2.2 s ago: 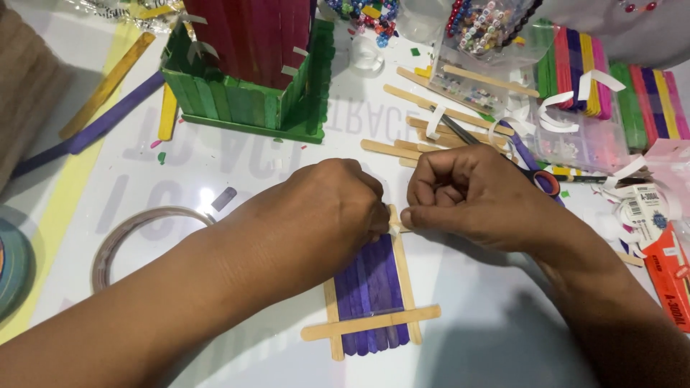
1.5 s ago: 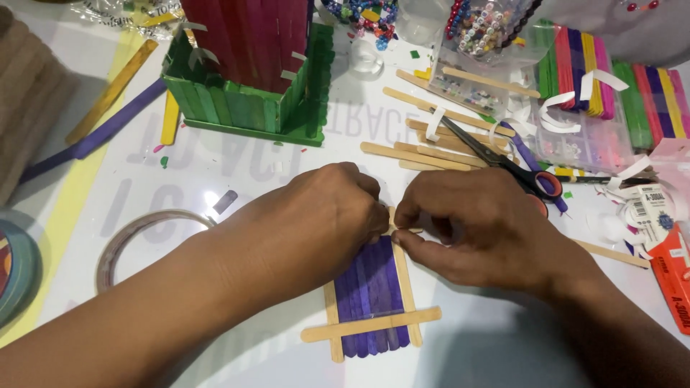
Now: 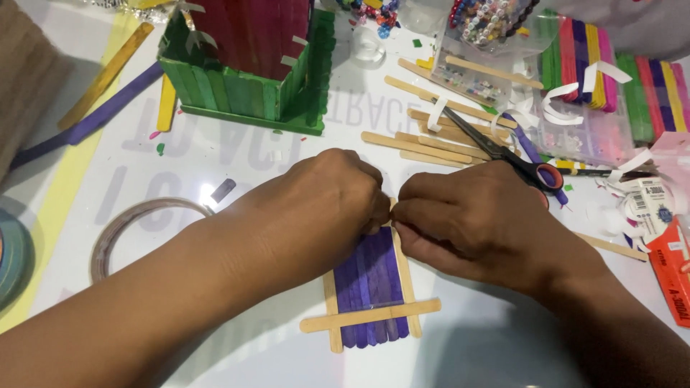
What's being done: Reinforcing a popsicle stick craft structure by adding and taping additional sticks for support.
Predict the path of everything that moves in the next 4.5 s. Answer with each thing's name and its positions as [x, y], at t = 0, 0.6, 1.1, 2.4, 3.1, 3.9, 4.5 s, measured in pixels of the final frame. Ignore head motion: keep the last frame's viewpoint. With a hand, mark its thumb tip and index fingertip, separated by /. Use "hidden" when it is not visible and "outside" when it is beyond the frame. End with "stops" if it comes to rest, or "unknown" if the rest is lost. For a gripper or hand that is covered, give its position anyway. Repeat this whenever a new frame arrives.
left hand: [342, 213]/[338, 238] [351, 212]/[338, 232] [336, 218]/[354, 242] [341, 214]/[336, 234] stops
right hand: [396, 225]/[397, 223] [405, 225]/[400, 226] [416, 229]/[415, 235] [419, 250]/[412, 251] [431, 237]/[419, 252] [447, 241]/[421, 249] [406, 228]/[387, 218]

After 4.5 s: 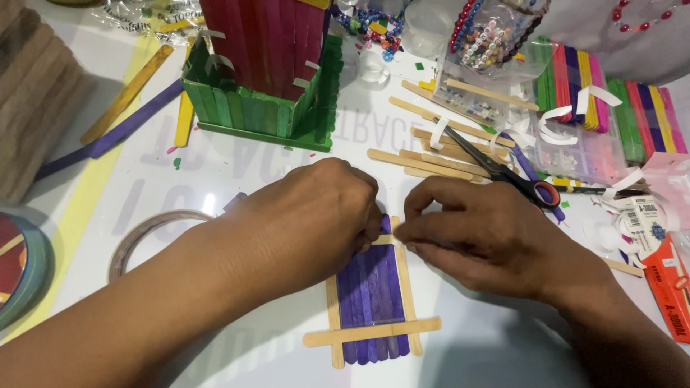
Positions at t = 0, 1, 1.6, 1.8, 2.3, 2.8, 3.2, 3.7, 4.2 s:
purple popsicle stick panel with plain wooden frame: [369, 287] [369, 286] [370, 288] [369, 288] [419, 281] [459, 229] [475, 239] [464, 262] [463, 263]
left hand: [354, 232]/[348, 245] [356, 231]/[344, 245] [353, 230]/[346, 252] [359, 233]/[352, 247] [427, 250]/[429, 233] [427, 205]/[435, 201] [424, 209]/[447, 213] [407, 236]/[417, 246] [424, 247]/[433, 249]
right hand: [413, 242]/[394, 233] [408, 245]/[399, 238] [417, 249]/[412, 244] [419, 249]/[411, 232] [453, 204]/[467, 178] [460, 205]/[475, 159] [470, 196]/[478, 176] [449, 230]/[469, 230] [446, 225]/[469, 226]

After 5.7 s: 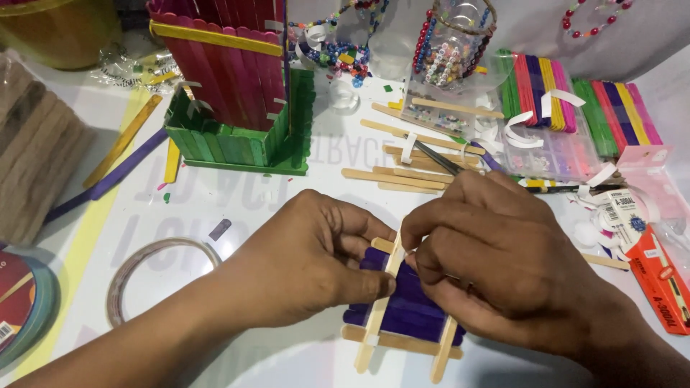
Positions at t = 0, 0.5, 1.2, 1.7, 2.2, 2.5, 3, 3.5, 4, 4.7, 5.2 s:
purple popsicle stick panel with plain wooden frame: [410, 302] [417, 296] [420, 285] [421, 280] [422, 291] [424, 292] [425, 288] [435, 322] [434, 316] [431, 308] [438, 310]
left hand: [395, 288]/[410, 268] [398, 287]/[412, 266] [403, 275]/[413, 253] [406, 273]/[404, 253] [402, 287]/[414, 270] [404, 285]/[413, 266] [405, 283]/[414, 264] [411, 317]/[415, 313] [414, 312]/[430, 293] [412, 302]/[427, 284] [412, 305]/[430, 288]
right hand: [411, 253]/[441, 274] [414, 257]/[431, 277] [411, 257]/[408, 233] [419, 261]/[427, 265] [431, 256]/[424, 274] [433, 262]/[425, 274] [420, 251]/[421, 241] [418, 275]/[440, 280] [423, 283]/[435, 271] [433, 290]/[437, 266] [427, 263]/[448, 244]

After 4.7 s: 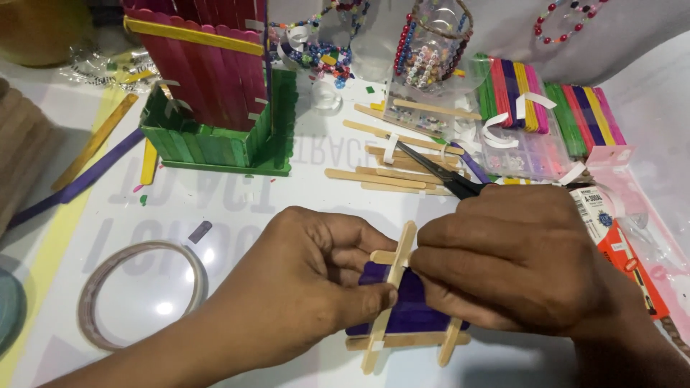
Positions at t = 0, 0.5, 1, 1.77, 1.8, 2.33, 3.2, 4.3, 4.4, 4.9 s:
purple popsicle stick panel with plain wooden frame: [414, 302] [420, 304] [411, 328] [417, 335] [418, 335] [406, 333] [416, 329] [412, 274] [413, 276] [405, 292]
left hand: [395, 298]/[410, 279] [396, 300]/[412, 284] [393, 323]/[418, 308] [401, 330]/[412, 316] [400, 329]/[413, 315] [391, 329]/[412, 310] [393, 323]/[410, 310] [391, 273]/[397, 255] [392, 274]/[396, 257] [390, 289]/[399, 274]
right hand: [415, 283]/[419, 260] [410, 258]/[429, 239] [402, 282]/[414, 272] [406, 288]/[408, 277] [406, 290]/[408, 277] [392, 292]/[414, 288] [408, 276]/[389, 257] [409, 237]/[415, 232] [407, 240]/[416, 235] [413, 263]/[412, 245]

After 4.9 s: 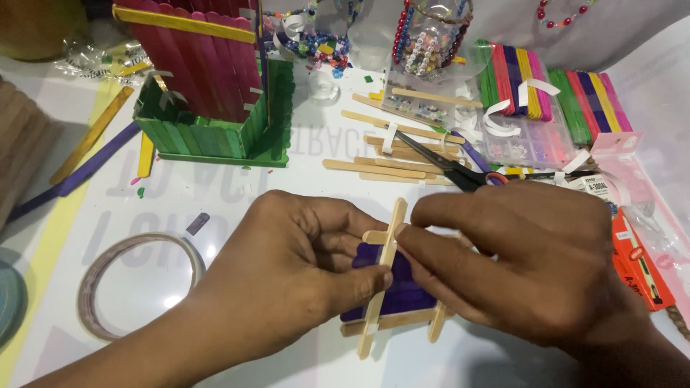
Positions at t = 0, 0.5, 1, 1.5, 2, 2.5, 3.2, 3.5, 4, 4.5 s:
purple popsicle stick panel with plain wooden frame: [403, 282] [405, 297] [403, 297] [399, 296] [400, 315] [403, 311] [414, 299] [407, 320] [403, 339] [416, 319]
left hand: [389, 280]/[398, 264] [391, 295]/[403, 278] [386, 289]/[397, 276] [384, 291]/[393, 277] [386, 307]/[401, 295] [382, 303]/[399, 289] [382, 284]/[396, 266] [382, 300]/[399, 282] [382, 326]/[401, 314] [385, 314]/[402, 293]
right hand: [411, 253]/[409, 235] [413, 275]/[411, 256] [407, 279]/[418, 252] [407, 274]/[411, 251] [411, 293]/[410, 266] [418, 293]/[429, 261] [435, 200]/[446, 187] [431, 235]/[425, 218] [395, 283]/[396, 277] [429, 235]/[402, 220]

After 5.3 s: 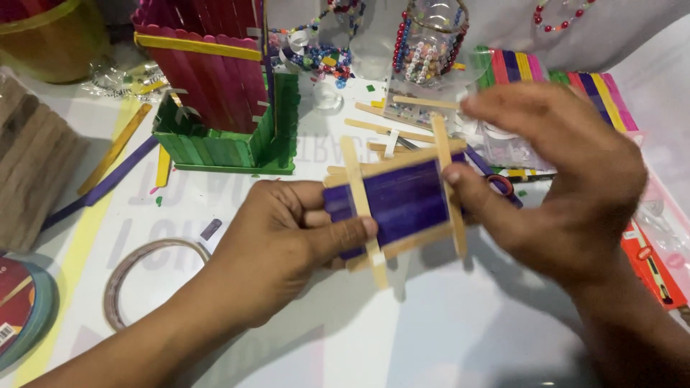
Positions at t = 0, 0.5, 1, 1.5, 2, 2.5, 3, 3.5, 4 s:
purple popsicle stick panel with plain wooden frame: [401, 204] [387, 143] [394, 152] [383, 157] [399, 202] [395, 200] [407, 215] [399, 179] [389, 152]
left hand: [376, 230]/[389, 203] [368, 214]/[370, 180] [368, 221]/[366, 211] [362, 207]/[367, 175] [381, 233]/[392, 220] [377, 227]/[386, 212] [383, 235]/[403, 215] [387, 245]/[384, 190] [386, 237]/[363, 196]
right hand: [446, 161]/[464, 124] [387, 225]/[397, 222] [389, 217]/[400, 227] [397, 245]/[406, 226] [386, 288]/[390, 264] [395, 290]/[442, 280] [397, 289]/[451, 298] [412, 234]/[421, 234] [403, 228]/[417, 228]

